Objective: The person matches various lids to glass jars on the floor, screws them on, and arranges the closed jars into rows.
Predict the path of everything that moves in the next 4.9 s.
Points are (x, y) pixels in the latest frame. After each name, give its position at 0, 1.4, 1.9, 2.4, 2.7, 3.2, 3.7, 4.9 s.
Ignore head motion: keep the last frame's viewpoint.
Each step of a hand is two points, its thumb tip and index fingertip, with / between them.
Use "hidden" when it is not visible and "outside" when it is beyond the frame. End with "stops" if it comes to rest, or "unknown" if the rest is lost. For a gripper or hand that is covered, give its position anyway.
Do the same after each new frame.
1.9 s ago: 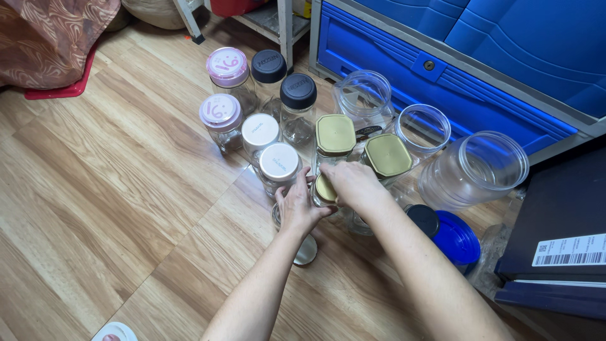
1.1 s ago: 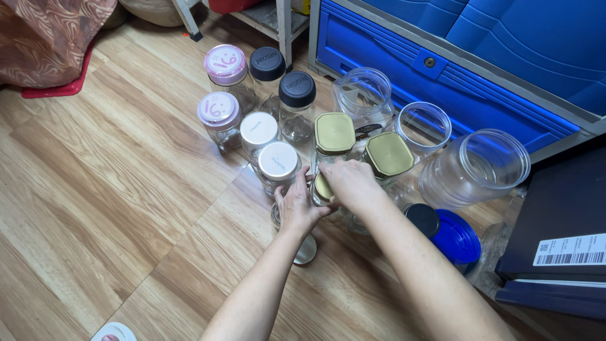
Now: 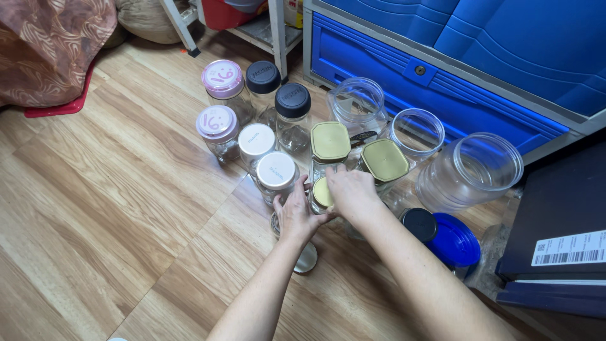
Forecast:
small round gold lid: (324, 192) (317, 192) (319, 184) (321, 187) (324, 189) (313, 185) (276, 215) (278, 210)
medium glass jam jar: (319, 202) (310, 197) (311, 190) (309, 192) (309, 193) (308, 196) (305, 187) (305, 187)
left hand: (335, 216)/(305, 175) (324, 213)/(314, 177) (314, 214)/(314, 175) (312, 215)/(314, 174) (314, 215)/(313, 173) (311, 220)/(312, 171) (270, 248)/(274, 194) (277, 235)/(285, 196)
right hand: (323, 216)/(332, 177) (320, 212)/(316, 174) (311, 204)/(325, 163) (305, 199)/(331, 178) (318, 189)/(343, 185) (305, 206)/(317, 167) (265, 233)/(282, 193) (268, 229)/(292, 198)

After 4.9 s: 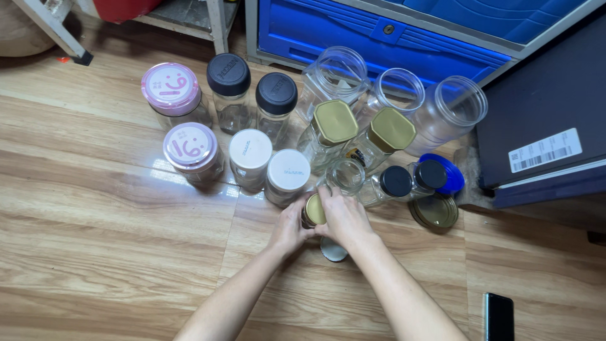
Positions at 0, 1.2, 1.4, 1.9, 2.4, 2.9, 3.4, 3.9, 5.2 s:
medium glass jam jar: (343, 178) (341, 188) (339, 188) (339, 189) (334, 186) (331, 187) (341, 189) (340, 184) (340, 184)
fruit-patterned lid: (333, 248) (347, 177) (346, 177) (344, 176) (341, 176) (340, 176) (352, 176) stops
large plain gold lid: (435, 210) (435, 210) (435, 210) (435, 210) (435, 210) (434, 208) (482, 188) (368, 74) (343, 63)
left hand: (321, 233)/(310, 193) (344, 202)/(333, 156) (347, 199)/(333, 154) (352, 198)/(333, 154) (345, 201)/(334, 155) (354, 196)/(340, 157) (373, 189)/(360, 147) (347, 96)/(313, 39) (346, 102)/(315, 58)
right hand: (319, 231)/(326, 192) (346, 193)/(361, 170) (349, 197)/(354, 156) (353, 202)/(348, 156) (348, 196)/(355, 162) (433, 229)/(440, 216) (489, 188)/(497, 187) (400, 70)/(402, 57) (320, 63)/(357, 35)

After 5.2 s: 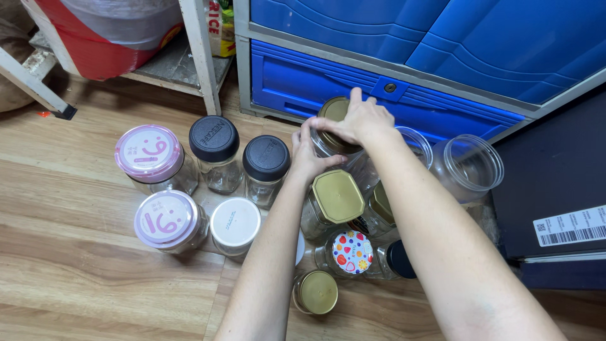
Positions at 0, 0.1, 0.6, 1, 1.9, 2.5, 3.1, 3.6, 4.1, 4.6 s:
right hand: (315, 127)/(357, 94) (319, 115)/(366, 99) (339, 150)/(315, 108) (344, 150)/(317, 108) (315, 138)/(329, 98) (348, 152)/(315, 103) (332, 150)/(320, 99) (315, 140)/(315, 95) (308, 119)/(333, 102) (320, 117)/(351, 69)

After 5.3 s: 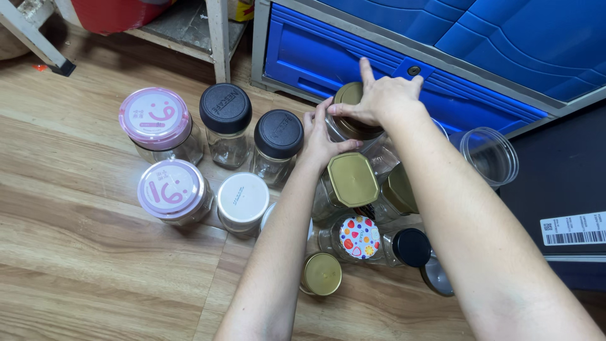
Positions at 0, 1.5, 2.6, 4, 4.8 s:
gold lid with Orient label: (438, 275) (451, 274) (499, 119) (438, 131) (439, 128)
tall clear plastic jar: (388, 152) (388, 152) (405, 153) (395, 162) (400, 161)
left hand: (359, 149)/(328, 96) (377, 145)/(378, 92) (443, 132)/(413, 96) (430, 171)/(397, 127) (432, 171)/(398, 128)
right hand: (332, 119)/(366, 60) (421, 285)/(428, 280) (467, 154)/(490, 78) (431, 167)/(445, 118) (426, 120)/(449, 93)

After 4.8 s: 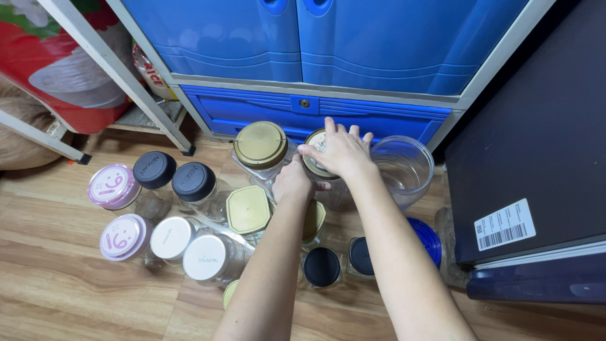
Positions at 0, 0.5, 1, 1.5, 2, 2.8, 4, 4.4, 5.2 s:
blue plastic lid: (423, 242) (423, 242) (423, 242) (423, 242) (423, 242) (396, 242) (392, 170) stops
large round clear plastic jar: (397, 176) (397, 176) (397, 176) (397, 176) (397, 176) (377, 175) (377, 196) (381, 200) (383, 198)
left hand: (330, 192)/(298, 157) (329, 189)/(299, 158) (328, 187)/(297, 159) (323, 185)/(298, 156) (331, 185)/(297, 153) (384, 208)/(375, 176) (400, 211)/(352, 161) stops
right hand: (297, 150)/(331, 118) (312, 170)/(336, 113) (303, 164)/(337, 114) (309, 174)/(332, 118) (349, 163)/(356, 125) (401, 231)/(398, 212) (383, 205)/(374, 141) (387, 208)/(387, 135) (364, 180)/(413, 134)

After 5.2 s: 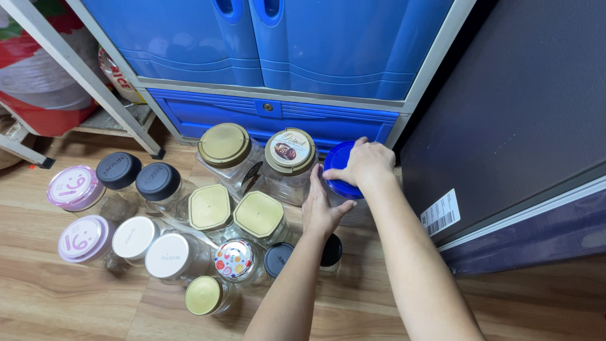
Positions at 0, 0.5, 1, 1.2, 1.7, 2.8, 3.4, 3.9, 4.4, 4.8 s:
large plain gold lid: (224, 145) (224, 145) (224, 145) (224, 145) (224, 145) (222, 143) (238, 142) (286, 147) (258, 145) (258, 145)
square clear plastic jar: (233, 169) (233, 169) (233, 169) (233, 169) (233, 169) (208, 162) (212, 162) (251, 166) (169, 158) (169, 158)
gold lid with Orient label: (290, 150) (290, 150) (290, 150) (290, 150) (290, 150) (252, 75) (218, 74) (277, 79) stops
tall clear plastic jar: (288, 177) (288, 177) (288, 177) (288, 177) (288, 177) (235, 114) (219, 118) (272, 120) (267, 124) (267, 124)
blue plastic lid: (350, 169) (350, 168) (350, 166) (349, 164) (349, 161) (304, 155) stops
large round clear plastic jar: (344, 196) (344, 197) (345, 196) (346, 196) (341, 193) (301, 182) stops
glass jar with square gold lid: (213, 215) (213, 215) (213, 215) (213, 215) (213, 215) (213, 215) (213, 215) (213, 215) (215, 221) (221, 175)
glass jar with square gold lid: (260, 221) (260, 221) (260, 221) (260, 221) (260, 221) (260, 221) (260, 221) (260, 221) (257, 225) (237, 191)
left hand: (356, 205)/(313, 164) (356, 204)/(315, 166) (355, 205)/(316, 165) (355, 204)/(315, 161) (277, 222)/(287, 184) (228, 176)/(217, 114) (245, 175)/(233, 129) (284, 173)/(276, 128) (220, 248)/(232, 185) (230, 186)/(236, 142)
right hand: (323, 178)/(367, 135) (330, 190)/(356, 129) (333, 194)/(354, 132) (328, 190)/(349, 134) (334, 192)/(349, 136) (242, 118)/(259, 54) (217, 121)/(229, 59) (272, 123)/(294, 61) (238, 246)/(241, 188) (207, 201)/(220, 152)

